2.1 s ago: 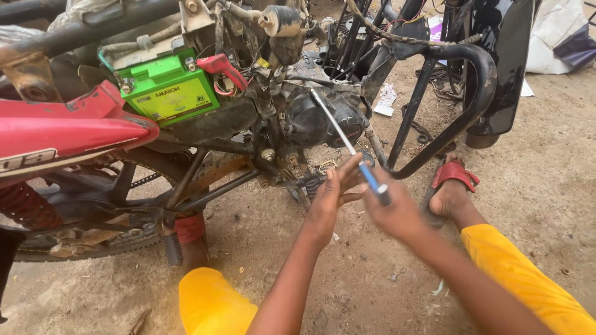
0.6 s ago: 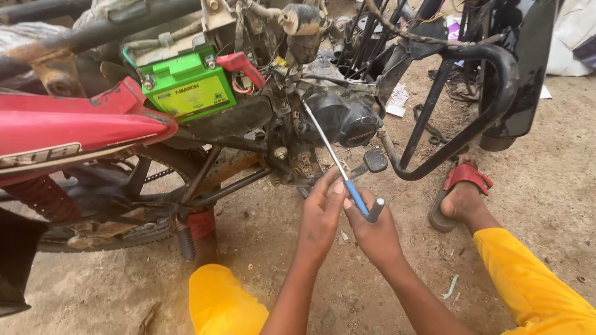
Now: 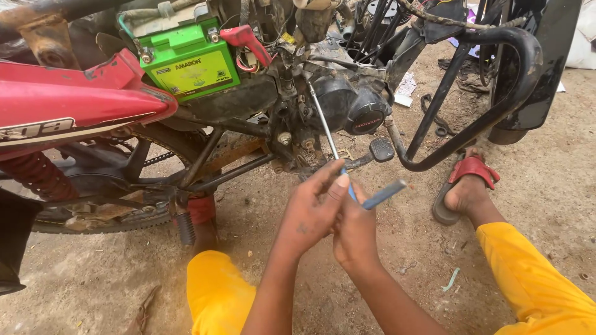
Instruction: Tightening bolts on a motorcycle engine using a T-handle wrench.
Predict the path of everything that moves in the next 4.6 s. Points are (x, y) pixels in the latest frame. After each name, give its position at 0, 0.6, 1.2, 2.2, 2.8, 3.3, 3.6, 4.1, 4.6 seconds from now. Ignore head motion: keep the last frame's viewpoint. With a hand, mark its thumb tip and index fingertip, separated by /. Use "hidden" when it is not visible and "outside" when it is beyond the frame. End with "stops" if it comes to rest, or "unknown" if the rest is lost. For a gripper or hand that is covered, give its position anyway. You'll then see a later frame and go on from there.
blue T-handle socket wrench: (342, 168) (349, 163) (348, 198) (325, 180) (335, 174) (340, 195) (332, 186) (334, 181) (329, 181)
left hand: (345, 180)/(342, 162) (417, 185)/(402, 187) (303, 182)/(329, 189) (377, 213)/(367, 213) (288, 205)/(318, 233) (329, 202)/(345, 199) (328, 198)/(343, 192) (328, 174)/(327, 174) (331, 161)/(338, 183)
right hand: (339, 182)/(331, 174) (346, 204)/(350, 198) (349, 235)/(353, 218) (321, 220)/(328, 209) (349, 216)/(353, 189) (340, 222)/(342, 210) (327, 208)/(330, 203) (334, 201)/(330, 200) (360, 229)/(369, 211)

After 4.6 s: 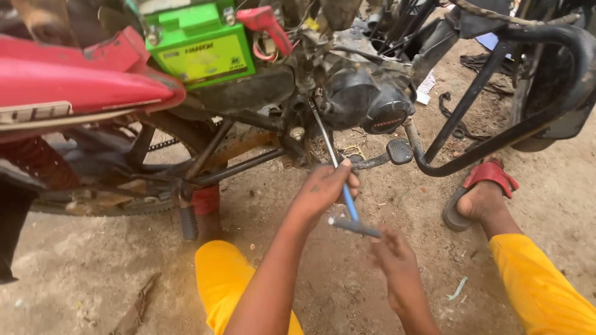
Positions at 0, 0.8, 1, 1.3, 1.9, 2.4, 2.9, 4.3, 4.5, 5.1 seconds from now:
blue T-handle socket wrench: (343, 182) (345, 179) (346, 183) (343, 183) (343, 180) (341, 183) (344, 183) (347, 189) (346, 190) (343, 197)
left hand: (347, 161)/(353, 186) (346, 154)/(352, 182) (345, 159)/(348, 184) (341, 156)/(348, 180) (340, 150)/(349, 177) (339, 151)/(351, 176) (341, 151)/(355, 174) (341, 150)/(353, 171) (338, 149)/(353, 171) (332, 156)/(345, 181)
right hand: (374, 237)/(384, 218) (356, 250)/(356, 216) (369, 246)/(386, 207) (374, 244)/(379, 219) (351, 264)/(351, 235) (359, 257)/(353, 226) (374, 250)/(375, 218) (352, 265)/(349, 237) (372, 258)/(377, 230) (356, 270)/(357, 249)

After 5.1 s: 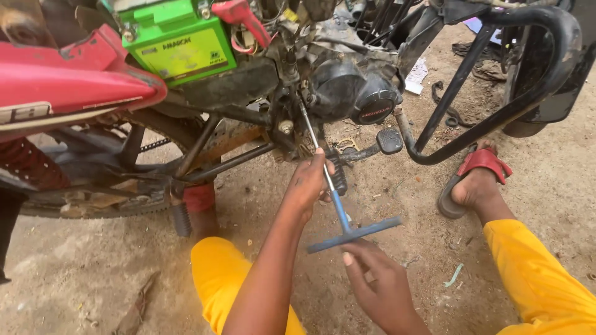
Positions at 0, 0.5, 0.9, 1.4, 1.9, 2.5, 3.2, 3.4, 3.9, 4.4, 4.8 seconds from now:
left hand: (319, 148)/(334, 172) (310, 159)/(324, 180) (308, 155)/(323, 178) (310, 158)/(325, 179) (326, 165)/(335, 191) (337, 176)/(337, 197) (330, 167)/(334, 187) (327, 165)/(333, 185) (325, 164)/(330, 181) (323, 161)/(328, 179) (319, 159)/(325, 177)
right hand: (346, 258)/(346, 238) (330, 241)/(336, 214) (331, 237)/(338, 211) (334, 234)/(337, 212) (335, 227)/(338, 205) (350, 245)/(349, 218) (348, 246)/(353, 214) (346, 240)/(346, 214) (340, 250)/(340, 220) (333, 252)/(333, 229) (342, 244)/(342, 223)

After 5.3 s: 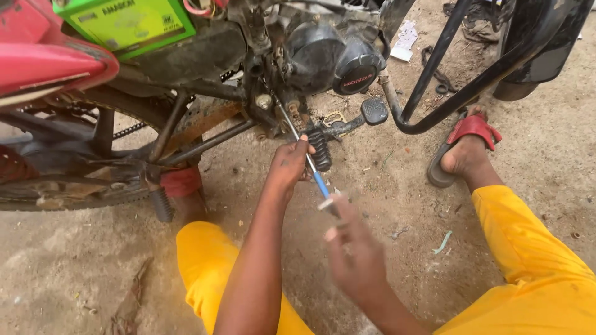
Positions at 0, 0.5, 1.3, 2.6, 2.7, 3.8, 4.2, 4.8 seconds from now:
left hand: (305, 137)/(313, 155) (309, 143)/(318, 148) (306, 140)/(314, 142) (308, 155)/(314, 166) (308, 155)/(313, 166) (369, 183)/(360, 192) (276, 192)/(297, 187) (326, 174)/(321, 182)
right hand: (327, 235)/(330, 203) (323, 244)/(316, 220) (330, 243)/(323, 222) (321, 200)/(318, 186) (320, 199)/(316, 186) (317, 198)/(318, 192) (325, 210)/(330, 181) (336, 217)/(358, 187)

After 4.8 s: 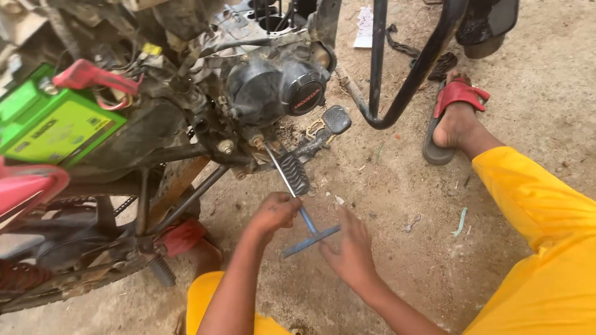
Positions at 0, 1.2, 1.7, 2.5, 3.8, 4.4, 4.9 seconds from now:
blue T-handle socket wrench: (298, 203) (291, 209) (292, 212) stops
left hand: (301, 199)/(300, 208) (299, 204)/(296, 195) (305, 187)/(295, 188) (303, 183)/(288, 184) (302, 185)/(284, 180) stops
right hand: (319, 242)/(335, 205) (309, 267)/(301, 236) (311, 265)/(312, 240) (310, 269)/(310, 246) (302, 288)/(293, 256) (310, 271)/(308, 245) (299, 281)/(293, 251)

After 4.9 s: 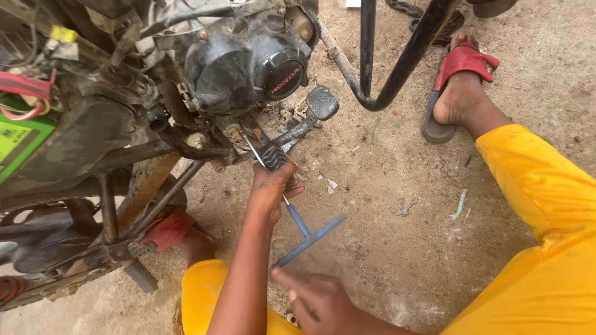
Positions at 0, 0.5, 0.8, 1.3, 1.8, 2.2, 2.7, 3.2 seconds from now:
blue T-handle socket wrench: (287, 202) (283, 201) (284, 202) (284, 200) (284, 199) (284, 200) (292, 222) (320, 185)
left hand: (295, 165)/(275, 160) (291, 164)/(272, 160) (293, 165)/(272, 159) (293, 164)/(273, 160) (292, 164)/(269, 158) (293, 164)/(272, 158) (295, 180)/(282, 182) (323, 179)/(315, 185)
right hand: (297, 275)/(288, 245) (296, 275)/(289, 252) (296, 276)/(288, 244) (302, 270)/(296, 241) (310, 258)/(308, 227) (311, 256)/(314, 221) (301, 262)/(303, 226) (327, 208)/(325, 183)

